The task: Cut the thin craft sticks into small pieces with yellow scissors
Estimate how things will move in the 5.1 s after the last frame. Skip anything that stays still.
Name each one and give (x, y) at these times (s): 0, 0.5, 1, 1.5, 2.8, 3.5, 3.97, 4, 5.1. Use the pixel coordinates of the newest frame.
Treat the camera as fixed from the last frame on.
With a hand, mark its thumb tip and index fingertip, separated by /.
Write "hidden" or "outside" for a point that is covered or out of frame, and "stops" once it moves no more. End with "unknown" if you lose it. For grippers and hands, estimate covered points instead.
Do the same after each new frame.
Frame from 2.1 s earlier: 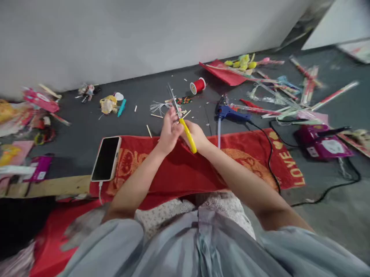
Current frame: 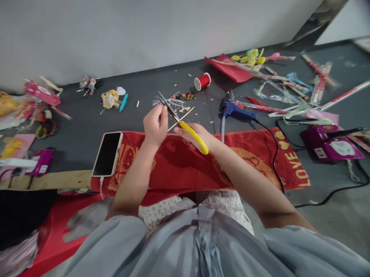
yellow-handled scissors: (183, 125) (193, 115) (189, 115) (188, 115) (184, 125) stops
left hand: (166, 107)/(164, 121) (197, 134)/(187, 110) (203, 141)/(188, 112) (202, 139)/(188, 114) (165, 110)/(166, 119) (165, 108)/(162, 123) stops

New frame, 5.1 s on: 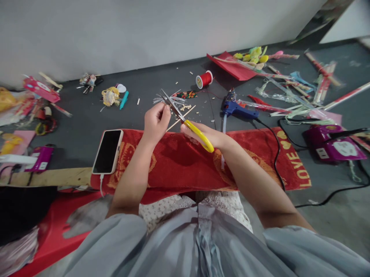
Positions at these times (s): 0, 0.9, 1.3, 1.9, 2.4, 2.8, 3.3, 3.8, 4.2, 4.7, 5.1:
yellow-handled scissors: (187, 122) (187, 123) (186, 122) (190, 114) (189, 115) (188, 115) (187, 114) (184, 121) stops
left hand: (170, 106)/(163, 120) (168, 105)/(163, 120) (168, 105)/(166, 120) (188, 119)/(186, 107) (201, 141)/(191, 106) (200, 140)/(190, 109) (196, 139)/(190, 108) (169, 106)/(169, 106) (168, 106)/(170, 111) stops
right hand: (177, 128)/(189, 137) (177, 128)/(188, 136) (176, 127)/(186, 136) (179, 117)/(182, 125) (177, 119)/(182, 123) (177, 119)/(182, 124) (177, 118)/(181, 123) (178, 122)/(188, 121) stops

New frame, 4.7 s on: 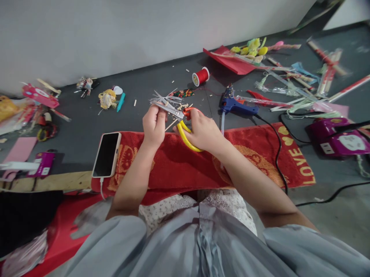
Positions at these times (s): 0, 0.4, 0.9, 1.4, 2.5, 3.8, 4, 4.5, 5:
left hand: (163, 108)/(166, 114) (163, 108)/(166, 114) (162, 108)/(165, 113) (162, 107)/(165, 112) (194, 139)/(188, 118) (192, 138)/(191, 109) (170, 117)/(181, 101) (166, 108)/(168, 113) (166, 107)/(168, 116)
right hand: (174, 126)/(186, 120) (173, 126)/(186, 120) (174, 126)/(187, 124) (173, 126)/(187, 125) (180, 123)/(186, 122) (180, 124)/(187, 121) (181, 124)/(188, 119) (176, 125)/(189, 119) (175, 126)/(186, 119)

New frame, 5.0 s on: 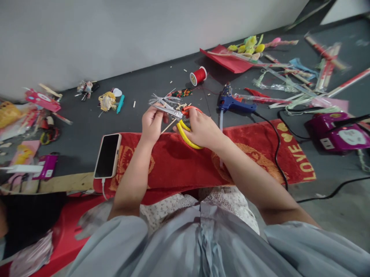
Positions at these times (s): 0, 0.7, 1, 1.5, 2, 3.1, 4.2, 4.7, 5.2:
yellow-handled scissors: (182, 122) (181, 122) (181, 122) (182, 122) (186, 113) (182, 114) (180, 122) stops
left hand: (164, 107)/(166, 116) (163, 107)/(165, 118) (164, 107)/(165, 118) (164, 106)/(165, 118) (183, 125)/(184, 108) (193, 139)/(184, 108) (161, 110)/(164, 117) (160, 109)/(161, 122) (159, 108)/(162, 121)
right hand: (173, 125)/(185, 118) (172, 127)/(186, 123) (172, 127)/(186, 124) (174, 125)/(187, 123) (174, 117)/(180, 122) (173, 119)/(179, 123) (170, 128)/(181, 119) stops

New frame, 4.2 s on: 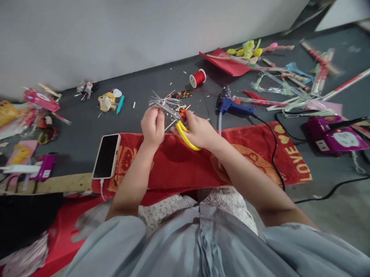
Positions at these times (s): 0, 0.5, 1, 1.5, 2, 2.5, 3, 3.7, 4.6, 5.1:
yellow-handled scissors: (180, 123) (179, 123) (180, 123) (179, 124) (179, 124) (178, 123) (183, 115) (182, 115) (181, 115) (178, 124)
left hand: (161, 111)/(164, 118) (160, 110)/(161, 123) (159, 109)/(162, 122) (158, 108)/(157, 121) (159, 109)/(157, 122) (159, 104)/(159, 118) (196, 144)/(184, 107) (196, 138)/(185, 111) (194, 141)/(182, 107) (156, 105)/(162, 117)
right hand: (170, 129)/(180, 120) (170, 129)/(181, 122) (169, 129)/(181, 124) (169, 130)/(181, 126) (170, 129)/(182, 126) (169, 128)/(182, 129) (171, 118)/(175, 125) (172, 121)/(176, 127) (170, 119)/(175, 126) (167, 129)/(179, 131)

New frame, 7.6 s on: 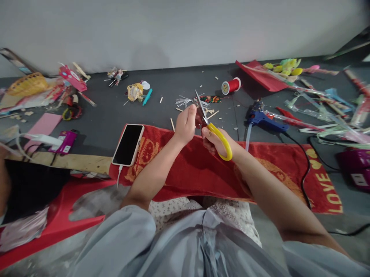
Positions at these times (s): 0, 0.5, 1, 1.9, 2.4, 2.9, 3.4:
yellow-handled scissors: (210, 126) (211, 125) (207, 129) stops
left hand: (194, 104)/(198, 119) (193, 105)/(196, 118) (192, 104)/(199, 115) (190, 102)/(197, 118) (188, 105)/(198, 117) (187, 103)/(197, 117) (191, 105)/(198, 117)

